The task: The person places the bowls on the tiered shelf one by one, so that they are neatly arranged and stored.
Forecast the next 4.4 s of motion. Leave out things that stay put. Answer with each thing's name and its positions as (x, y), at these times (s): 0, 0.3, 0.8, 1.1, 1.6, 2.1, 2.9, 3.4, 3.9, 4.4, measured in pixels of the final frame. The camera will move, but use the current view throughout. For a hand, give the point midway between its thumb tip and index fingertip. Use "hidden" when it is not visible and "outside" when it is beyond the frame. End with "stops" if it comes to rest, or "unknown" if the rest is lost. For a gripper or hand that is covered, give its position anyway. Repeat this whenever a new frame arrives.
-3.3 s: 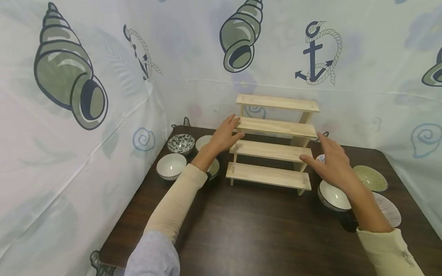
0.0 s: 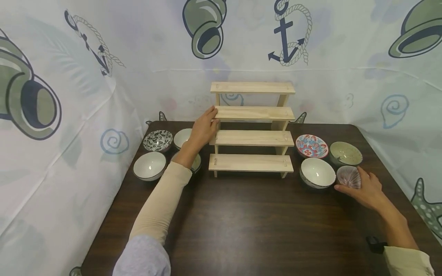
purple striped bowl: (351, 179) (351, 179) (354, 178) (356, 172) (357, 166) (354, 162) (333, 144) (316, 134) (293, 123) (280, 110)
right hand: (343, 175) (343, 175) (349, 174) (350, 168) (347, 161) (342, 157) (322, 141) (308, 131) (288, 121) (274, 110)

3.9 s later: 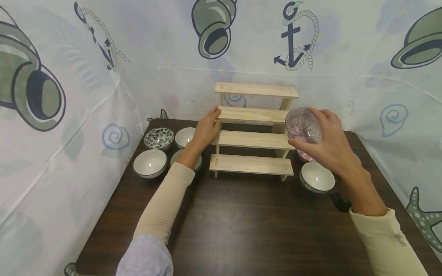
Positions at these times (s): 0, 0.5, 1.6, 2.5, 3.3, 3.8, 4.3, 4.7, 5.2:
purple striped bowl: (304, 127) (290, 116) (267, 99) (259, 90) (256, 85) (254, 82) (251, 79) (248, 77) (246, 74)
right hand: (292, 124) (279, 114) (258, 96) (252, 85) (249, 80) (247, 76) (245, 73) (241, 71) (239, 66)

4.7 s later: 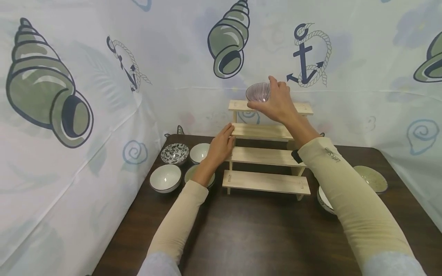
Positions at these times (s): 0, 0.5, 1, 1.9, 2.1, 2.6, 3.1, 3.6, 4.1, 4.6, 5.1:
purple striped bowl: (260, 95) (258, 92) (252, 91) (247, 94) stops
right hand: (253, 89) (252, 85) (246, 85) (240, 88) (241, 89) (252, 95) (267, 101) (284, 112) (302, 122) (318, 131) (334, 143)

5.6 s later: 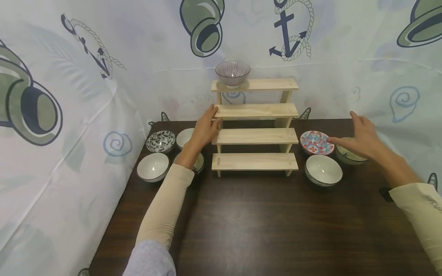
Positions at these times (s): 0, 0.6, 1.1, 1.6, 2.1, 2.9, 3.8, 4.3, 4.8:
olive green bowl: (351, 153) (351, 153) (351, 153) (351, 153) (350, 148) (351, 132) (341, 116) (329, 103) (320, 92)
right hand: (334, 124) (344, 133) (345, 141) (344, 145) (346, 144) (348, 131) (338, 110) (322, 96) (311, 87)

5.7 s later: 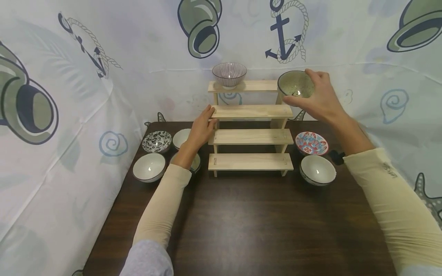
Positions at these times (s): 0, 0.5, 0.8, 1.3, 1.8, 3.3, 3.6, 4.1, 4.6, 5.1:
olive green bowl: (296, 86) (290, 82) (285, 81) (279, 75) (273, 70) (266, 71) stops
right hand: (289, 83) (283, 80) (279, 77) (273, 71) (268, 64) (262, 63) (260, 64) (261, 65) (272, 73) (284, 84)

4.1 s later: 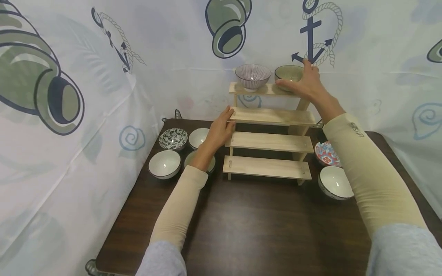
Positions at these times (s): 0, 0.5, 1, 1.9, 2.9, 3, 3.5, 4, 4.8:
right hand: (287, 69) (298, 78) (310, 91) (312, 110) (322, 128) (323, 130) (325, 140) (324, 150) (327, 167)

